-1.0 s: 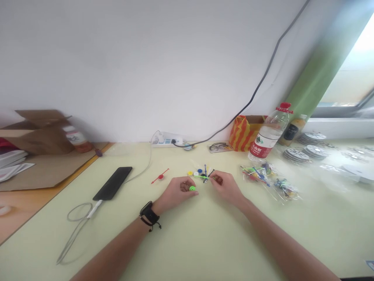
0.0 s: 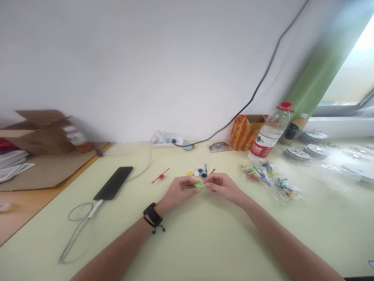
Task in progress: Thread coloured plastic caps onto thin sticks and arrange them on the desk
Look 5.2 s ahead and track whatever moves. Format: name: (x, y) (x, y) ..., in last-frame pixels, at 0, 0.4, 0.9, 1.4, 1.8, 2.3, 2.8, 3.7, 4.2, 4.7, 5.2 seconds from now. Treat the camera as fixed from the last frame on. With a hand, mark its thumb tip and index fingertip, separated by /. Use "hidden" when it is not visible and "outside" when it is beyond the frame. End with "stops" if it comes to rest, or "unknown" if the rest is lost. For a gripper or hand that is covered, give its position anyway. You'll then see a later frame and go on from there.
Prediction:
green plastic cap: (198, 186) (198, 188) (197, 184) (196, 183) (196, 181) (196, 179) (192, 176) (197, 182) stops
thin green stick: (199, 185) (199, 188) (200, 184) (195, 185) (196, 183) (197, 180) (193, 176) (198, 182) stops
left hand: (200, 191)/(200, 186) (200, 191)/(199, 189) (199, 186)/(201, 185) (195, 183)/(199, 179) (196, 182)/(197, 179) (195, 182)/(196, 178) (191, 176)/(193, 173) (195, 183)/(198, 179) stops
right hand: (205, 185)/(204, 186) (205, 189)/(204, 190) (204, 183)/(204, 185) (204, 180)/(203, 182) (204, 180)/(201, 179) (208, 177)/(219, 195) (207, 176)/(210, 183) (203, 185)/(209, 197) (203, 186)/(199, 175) (203, 185)/(204, 176) (203, 187)/(200, 175)

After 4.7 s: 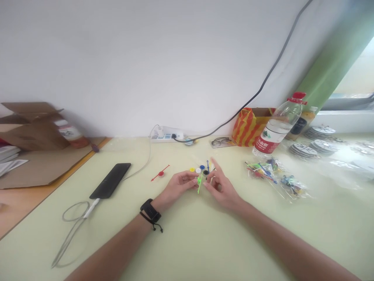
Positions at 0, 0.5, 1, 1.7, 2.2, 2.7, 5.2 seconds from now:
green plastic cap: (199, 180) (199, 181) (199, 181) (199, 183) (199, 182) (192, 173) (176, 173)
thin green stick: (200, 183) (200, 182) (200, 181) (200, 183) (199, 184) (191, 172) (177, 172)
thin black stick: (213, 171) (213, 171) (213, 171) (213, 171) (213, 171) (213, 171) (212, 183)
left hand: (198, 181)/(201, 177) (198, 181)/(201, 177) (198, 181)/(200, 177) (198, 182)/(200, 180) (198, 181)/(199, 179) (192, 176)/(193, 170) unknown
right hand: (206, 184)/(206, 173) (206, 185)/(203, 172) (207, 186)/(210, 195) (206, 188)/(209, 188) (206, 187)/(206, 183) (212, 178)/(210, 175) (216, 181)/(206, 179)

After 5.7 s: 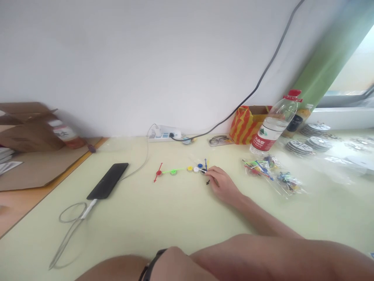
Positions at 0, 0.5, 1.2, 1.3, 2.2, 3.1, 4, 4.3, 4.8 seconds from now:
white plastic cap: (196, 169) (195, 174) (194, 180) (194, 179) (196, 181) stops
thin white stick: (203, 171) (203, 173) (202, 177) (201, 174) (199, 184) stops
thin black stick: (209, 181) (209, 181) (209, 181) (209, 180) (217, 171) stops

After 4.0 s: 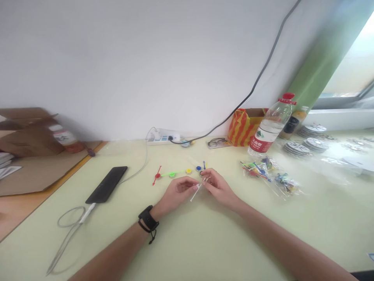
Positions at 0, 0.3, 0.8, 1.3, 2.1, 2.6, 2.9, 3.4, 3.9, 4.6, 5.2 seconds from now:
thin white stick: (199, 190) (198, 190) (199, 187) (198, 185) (197, 185) (197, 185) (197, 184) (196, 185) (197, 183) stops
left hand: (198, 188)/(200, 186) (197, 187)/(196, 184) (196, 186)/(195, 183) (195, 186)/(195, 183) (195, 183)/(196, 183) (195, 184)/(196, 183) (195, 183)/(196, 182) (194, 182)/(195, 179) stops
right hand: (203, 182)/(202, 177) (204, 182)/(200, 178) (203, 184)/(205, 163) (203, 183)/(206, 191) (203, 187)/(198, 175) (201, 186)/(204, 186) (200, 189)/(198, 178) (204, 181)/(213, 195) (200, 187)/(199, 174) (201, 182)/(204, 188) (202, 182)/(200, 171)

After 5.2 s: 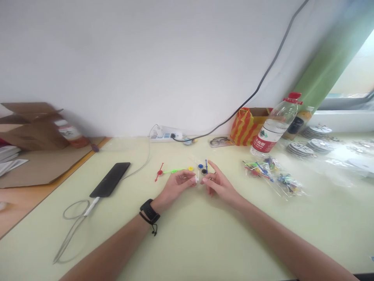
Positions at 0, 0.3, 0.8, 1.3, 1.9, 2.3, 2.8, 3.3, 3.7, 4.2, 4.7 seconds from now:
white plastic cap: (196, 180) (197, 180) (197, 180) (197, 180) (198, 182) (207, 196) (206, 196) (197, 189) (190, 185) (182, 179) (180, 172)
thin white stick: (198, 180) (198, 180) (199, 181) (199, 183) (200, 184) (209, 196) (208, 197) (198, 190) (191, 185) (183, 178) (181, 170)
thin black stick: (216, 171) (216, 171) (216, 171) (216, 171) (210, 180) (209, 180) (209, 178) (213, 173) stops
left hand: (196, 180)/(196, 177) (196, 180)/(196, 176) (197, 182)/(197, 178) (196, 180)/(196, 177) (189, 170)/(193, 173) (204, 196)/(208, 185) (204, 202)/(209, 204) (189, 183)/(194, 184) (188, 183)/(192, 179) (185, 182)/(187, 180) (188, 183)/(187, 176)
right hand: (204, 179)/(202, 169) (207, 175)/(214, 191) (205, 179)/(201, 177) (206, 177)/(216, 195) (213, 178)/(209, 177) (212, 179)/(209, 179) (214, 180)/(212, 182) (214, 177)/(209, 173) (214, 175)/(210, 176) (213, 177)/(208, 175) (213, 179)/(207, 176)

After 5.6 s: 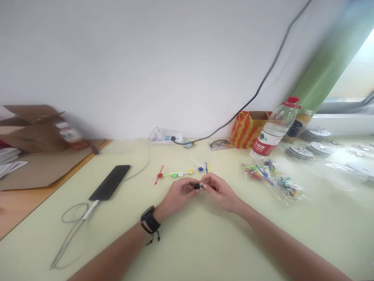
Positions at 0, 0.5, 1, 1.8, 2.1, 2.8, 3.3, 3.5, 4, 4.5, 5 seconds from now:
left hand: (200, 191)/(202, 185) (202, 192)/(205, 188) (200, 195)/(201, 194) (197, 187)/(198, 182) (197, 186)/(197, 181) (198, 188)/(198, 184) (196, 183)/(196, 179) (197, 185)/(197, 180) (198, 186)/(198, 183) stops
right hand: (204, 185)/(202, 185) (204, 191)/(204, 188) (204, 190)/(204, 186) (205, 187)/(201, 176) (206, 186)/(206, 188) (201, 191)/(202, 186) (207, 182)/(212, 194) (208, 181)/(215, 190) (204, 187)/(202, 175) (206, 183)/(215, 193) (203, 190)/(201, 177)

